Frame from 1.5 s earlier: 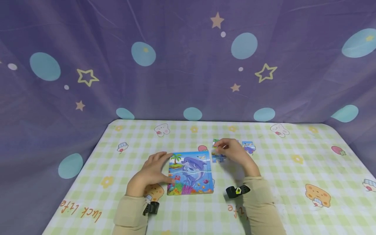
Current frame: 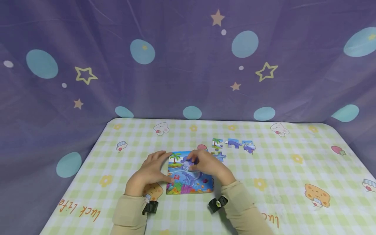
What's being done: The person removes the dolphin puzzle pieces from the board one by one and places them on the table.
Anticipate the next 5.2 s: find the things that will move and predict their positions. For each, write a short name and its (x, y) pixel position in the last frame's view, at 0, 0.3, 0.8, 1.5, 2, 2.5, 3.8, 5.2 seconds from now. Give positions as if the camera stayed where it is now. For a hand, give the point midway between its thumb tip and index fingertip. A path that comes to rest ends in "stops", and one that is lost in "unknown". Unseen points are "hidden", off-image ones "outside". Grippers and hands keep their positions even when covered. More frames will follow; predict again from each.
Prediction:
center puzzle piece with dolphin body: (189, 170) (189, 170) (188, 170) (188, 169) (189, 167) (196, 164) (225, 152) (235, 158)
right hand: (184, 165) (183, 166) (183, 168) (183, 166) (184, 161) (190, 157) (221, 144) (230, 149)

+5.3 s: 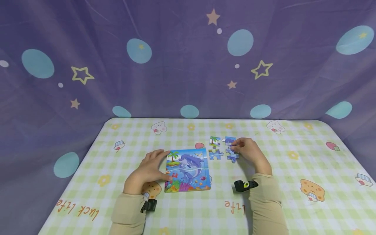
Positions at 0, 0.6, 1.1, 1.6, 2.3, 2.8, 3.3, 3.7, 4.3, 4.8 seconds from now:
blue edge puzzle piece with waves: (202, 168) (202, 168) (202, 168) (202, 168) (202, 168) (201, 166) (201, 167) (200, 166) (201, 166) (216, 159)
right hand: (228, 147) (220, 144) (202, 150) (193, 159) (192, 166) (193, 167) (193, 166) (194, 167) (198, 167) (212, 160)

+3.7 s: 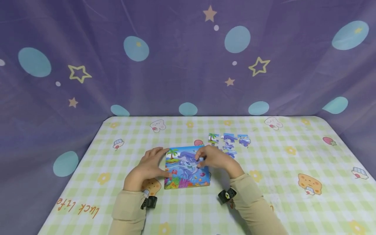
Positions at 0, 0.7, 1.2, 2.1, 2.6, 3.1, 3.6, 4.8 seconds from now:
blue edge puzzle piece with waves: (199, 163) (200, 163) (215, 156) (240, 148) (244, 151) (245, 151) (245, 152) hidden
right hand: (193, 164) (197, 164) (211, 157) (232, 147) (240, 147) (242, 150) (242, 150) (226, 151)

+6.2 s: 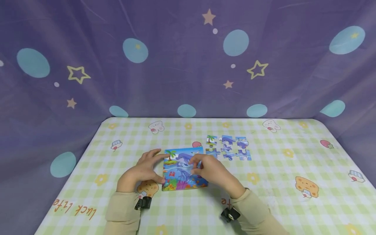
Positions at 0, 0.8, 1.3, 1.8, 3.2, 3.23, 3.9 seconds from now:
corner puzzle piece with red fish and green coral: (170, 181) (170, 181) (170, 181) (170, 181) (175, 174) (177, 173) (195, 165)
right hand: (185, 168) (168, 174) (168, 178) (169, 179) (172, 165) (173, 164) (190, 155)

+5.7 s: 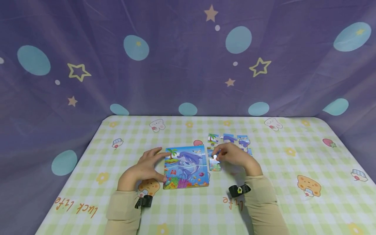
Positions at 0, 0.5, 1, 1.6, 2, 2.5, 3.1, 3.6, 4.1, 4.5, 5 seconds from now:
edge puzzle piece with pink coral: (186, 182) (186, 182) (186, 182) (186, 182) (186, 182) (186, 182) (186, 182) (185, 182) (185, 181) (187, 176) (200, 168)
right hand: (210, 157) (211, 156) (202, 156) (189, 164) (183, 167) (179, 174) (179, 178) (179, 177) (179, 175) (184, 172) (198, 162)

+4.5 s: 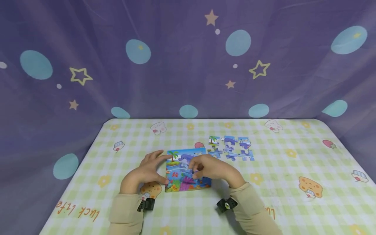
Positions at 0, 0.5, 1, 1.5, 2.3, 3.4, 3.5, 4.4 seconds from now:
edge puzzle piece with pink coral: (189, 178) (202, 170) (216, 161) (225, 161) (233, 167) stops
right hand: (186, 174) (200, 164) (213, 157) (222, 156) (228, 163) (219, 161) (215, 161) (194, 172)

